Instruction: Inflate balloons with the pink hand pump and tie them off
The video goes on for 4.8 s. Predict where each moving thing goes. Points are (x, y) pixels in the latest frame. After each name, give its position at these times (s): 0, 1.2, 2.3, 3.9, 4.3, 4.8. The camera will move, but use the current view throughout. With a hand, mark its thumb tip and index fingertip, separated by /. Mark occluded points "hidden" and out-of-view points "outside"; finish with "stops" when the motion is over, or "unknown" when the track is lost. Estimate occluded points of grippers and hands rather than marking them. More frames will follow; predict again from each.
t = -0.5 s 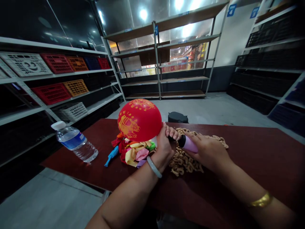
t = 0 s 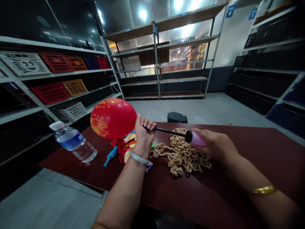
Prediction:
red balloon with gold print: (113, 118) (112, 118) (112, 116) (125, 118) (138, 115) (111, 118)
pink hand pump: (196, 139) (197, 139) (196, 140) (193, 143) (188, 144) (198, 140)
left hand: (140, 114)/(141, 125) (140, 114)/(142, 125) (143, 113)/(145, 126) (153, 118)/(154, 130) (166, 122)/(168, 135) (141, 114)/(144, 126)
right hand: (194, 143)/(192, 129) (194, 143)/(192, 129) (194, 144)/(191, 129) (190, 147)/(188, 132) (184, 148)/(182, 133) (195, 144)/(192, 129)

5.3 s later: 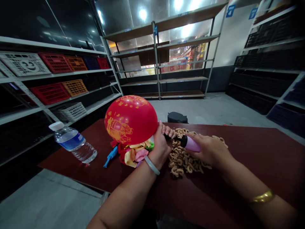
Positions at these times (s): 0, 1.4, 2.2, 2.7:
red balloon with gold print: (131, 120) (136, 118) (114, 115) (134, 118)
pink hand pump: (192, 144) (190, 145) (197, 141) (193, 144)
left hand: (161, 120)/(164, 133) (165, 121)/(168, 135) (146, 115)/(147, 126) (163, 121)/(165, 133)
right hand: (189, 148)/(185, 132) (189, 149)/(186, 134) (196, 148)/(190, 133) (191, 149)/(186, 133)

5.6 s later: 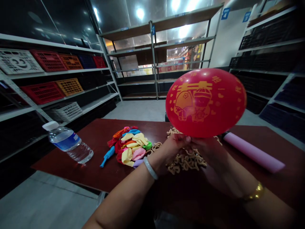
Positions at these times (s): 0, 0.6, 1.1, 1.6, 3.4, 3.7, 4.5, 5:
red balloon with gold print: (206, 103) (179, 100) (160, 102) (162, 102) (197, 99) (210, 101) (177, 101) (179, 103)
tan elastic tie: hidden hidden (189, 119) (169, 128) hidden hidden (175, 130) (178, 133)
left hand: (192, 137)/(194, 145) (164, 119)/(165, 125) (159, 119)/(160, 123) (164, 121)/(167, 126) (179, 136)/(177, 133) (181, 137)/(178, 134) (177, 126)/(179, 132) (177, 130)/(181, 133)

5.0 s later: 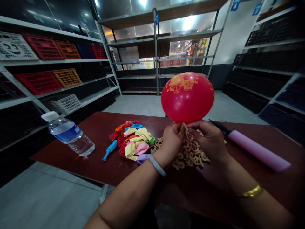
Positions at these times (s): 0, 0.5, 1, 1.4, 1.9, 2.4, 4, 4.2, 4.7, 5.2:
red balloon with gold print: (187, 97) (186, 101) (187, 96) (190, 97) (184, 99) (186, 97) hidden (167, 101) hidden hidden
pale yellow balloon: (142, 132) (142, 132) (142, 132) (142, 132) (142, 132) (142, 132) (142, 132) (142, 132) (142, 132) (167, 119)
tan elastic tie: (185, 128) (186, 133) (190, 131) (189, 129) (188, 130) (189, 130) hidden (172, 107) hidden hidden
left hand: (184, 126)/(187, 129) (184, 131)/(187, 132) (190, 126)/(193, 131) (187, 124)/(189, 127) (190, 126)/(192, 130) (188, 125)/(192, 127) (177, 123)/(178, 123) (177, 123)/(178, 122) (183, 132)/(191, 126) (181, 127)/(185, 130)
right hand: (189, 129)/(188, 127) (188, 129)/(189, 130) (191, 127)/(194, 129) (194, 126)/(192, 124) stops

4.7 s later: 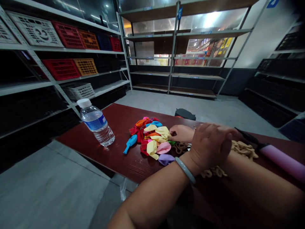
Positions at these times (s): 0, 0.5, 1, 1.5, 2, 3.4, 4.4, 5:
pink hand pump: (281, 160) (281, 160) (281, 160) (273, 156) (260, 128) (219, 137) (219, 141) (215, 144)
pale yellow balloon: (163, 132) (196, 121) (219, 129) (206, 122) (187, 118) (185, 118) (149, 105) (172, 116)
left hand: (228, 138)/(238, 133) (226, 132)/(227, 136) (239, 138)/(237, 142) (215, 124)/(219, 124) (188, 115)/(193, 116) (202, 116)/(206, 115) (169, 103)/(169, 115) (197, 114)/(199, 127)
right hand: (170, 137)/(174, 133) (210, 116)/(205, 120) (232, 136)/(223, 136) (259, 137)/(267, 135) (260, 137)/(267, 124) (225, 143)/(224, 127) (228, 149)/(222, 128) (220, 149)/(219, 130)

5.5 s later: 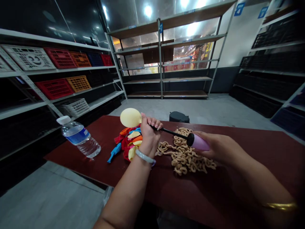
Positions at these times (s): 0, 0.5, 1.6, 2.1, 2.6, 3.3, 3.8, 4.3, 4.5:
pink hand pump: (199, 142) (200, 145) (202, 145) (199, 148) (200, 144) (195, 148) (208, 148) (197, 149) (194, 149)
pale yellow balloon: (131, 118) (150, 122) (137, 119) (149, 123) (138, 117) (153, 123) (133, 118) (153, 124) (151, 121)
left hand: (143, 112)/(151, 125) (170, 119)/(178, 132) (151, 112)/(153, 124) (167, 119)/(168, 133) (156, 113)/(157, 126) (174, 122)/(175, 136) (151, 114)/(152, 126) (171, 123)/(175, 137) (170, 121)/(172, 135)
right hand: (197, 149)/(191, 132) (191, 146)/(196, 134) (193, 149)/(192, 134) (190, 150)/(192, 138) (190, 146)/(191, 132) (187, 149)/(191, 141) (199, 153)/(198, 142) (188, 150)/(192, 140) (187, 151)/(188, 142)

